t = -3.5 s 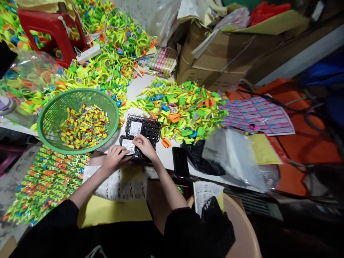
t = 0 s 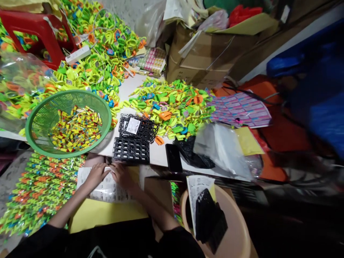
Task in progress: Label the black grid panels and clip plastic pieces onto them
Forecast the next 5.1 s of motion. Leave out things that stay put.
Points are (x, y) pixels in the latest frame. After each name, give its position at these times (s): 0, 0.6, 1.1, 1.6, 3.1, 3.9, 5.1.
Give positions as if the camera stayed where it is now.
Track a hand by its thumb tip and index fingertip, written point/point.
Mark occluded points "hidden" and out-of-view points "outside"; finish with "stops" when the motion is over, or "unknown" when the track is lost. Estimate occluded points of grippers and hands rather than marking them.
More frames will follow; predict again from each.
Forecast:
yellow label backing sheet: (109, 196) (107, 198) (108, 200) (116, 187) (111, 190) (111, 190) (113, 180)
white printed label: hidden hidden hidden (127, 168) (122, 151) (120, 148) (119, 147)
left hand: (110, 170)/(109, 168) (101, 168)/(102, 169) (101, 168)/(101, 168) (108, 165)/(108, 162) (120, 155)/(116, 163) (118, 153)/(112, 159) (123, 174)/(132, 166)
right hand: (112, 172)/(110, 168) (114, 171)/(110, 167) (117, 173)/(119, 181) (130, 164)/(129, 166) (125, 145)/(125, 147) (125, 141)/(125, 144) (123, 139)/(121, 136)

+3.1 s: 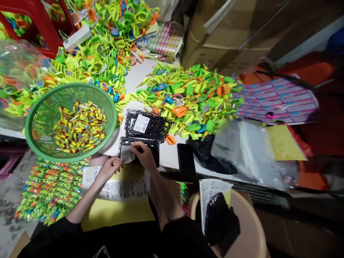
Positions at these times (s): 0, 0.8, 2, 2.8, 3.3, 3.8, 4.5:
yellow label backing sheet: (116, 195) (116, 195) (118, 184) (113, 195) (113, 196) (115, 197) (118, 198)
black grid panel: (139, 152) (139, 151) (136, 147) (156, 127) stops
white printed label: (127, 154) (126, 148) (125, 147) (147, 121) stops
white printed label: hidden hidden hidden hidden hidden (110, 189) (130, 162)
left hand: (125, 159)/(121, 167) (124, 155)/(117, 160) (129, 177)/(139, 169) (104, 179)/(103, 168) (103, 181)/(97, 170) (97, 180)/(97, 169) (128, 170)/(126, 175)
right hand: (131, 147)/(131, 149) (131, 141)/(131, 144) (129, 138)/(126, 135) (108, 174)/(105, 170) (109, 168)/(106, 170) (111, 178)/(114, 185) (133, 157)/(134, 154)

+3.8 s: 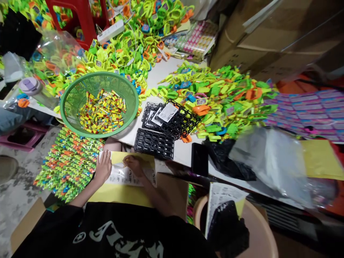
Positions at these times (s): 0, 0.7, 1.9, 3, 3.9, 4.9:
black grid panel: (154, 144) (154, 144) (153, 141) (156, 142) (158, 140) (167, 125)
white printed label: (121, 169) (145, 146) (143, 139) (144, 140) (147, 137) (156, 125)
left hand: (110, 161)/(110, 152) (143, 153)/(138, 159) (142, 144)/(131, 150) (101, 153)/(100, 154) (102, 152)/(100, 153) (128, 136)/(132, 134)
right hand: (124, 159)/(125, 167) (149, 142)/(150, 140) (149, 132)/(149, 132) (148, 151)/(144, 141) (152, 147)/(144, 136) (164, 138)/(155, 127)

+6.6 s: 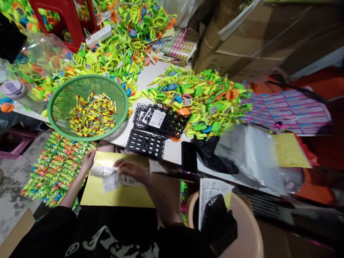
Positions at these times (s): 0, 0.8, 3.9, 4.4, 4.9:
yellow label backing sheet: (118, 181) (120, 180) (126, 176) stops
black grid panel: (146, 143) (146, 143) (165, 120) stops
white printed label: (110, 179) (137, 141) (156, 117) stops
left hand: (97, 151)/(96, 153) (135, 149)/(135, 149) (103, 169)/(102, 159) (99, 169)/(101, 159) (96, 171)/(99, 163)
right hand: (116, 169)/(116, 170) (142, 137)/(142, 138) unknown

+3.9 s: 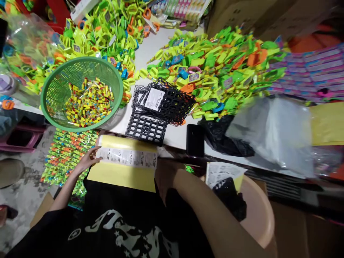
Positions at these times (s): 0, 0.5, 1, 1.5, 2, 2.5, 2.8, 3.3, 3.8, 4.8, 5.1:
yellow label backing sheet: (124, 163) (121, 162) (120, 162) (114, 163) (110, 185) (108, 198) (111, 186) (115, 183) (111, 182) (113, 182) (111, 178)
white printed label: hidden hidden hidden hidden hidden hidden hidden hidden hidden (149, 145) (138, 131)
left hand: (102, 158)/(101, 148) (97, 158)/(100, 149) (93, 161)/(98, 152) (81, 150)/(83, 145) unknown

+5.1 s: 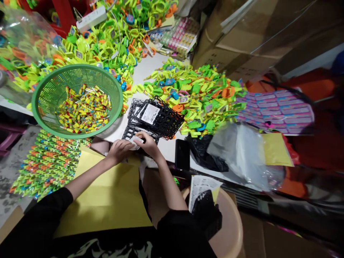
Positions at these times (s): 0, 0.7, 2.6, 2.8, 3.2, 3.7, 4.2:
black grid panel: (141, 138) (141, 140) (138, 144) (138, 144) (139, 141) (141, 134) (162, 108)
white printed label: (135, 143) (130, 138) (128, 140) (128, 140) (129, 137) (132, 128) (153, 98)
white printed label: hidden hidden (121, 166) (140, 180) (143, 139) (150, 130) (177, 96)
left hand: (131, 151)/(132, 148) (128, 144)/(128, 145) (112, 163)/(112, 152) (110, 161)/(111, 151) unknown
right hand: (135, 140)/(136, 137) (129, 130)/(129, 131) (127, 165)/(126, 168) (148, 164)/(135, 168) (142, 153)/(142, 144) (150, 147)/(157, 133) (167, 117)/(180, 101)

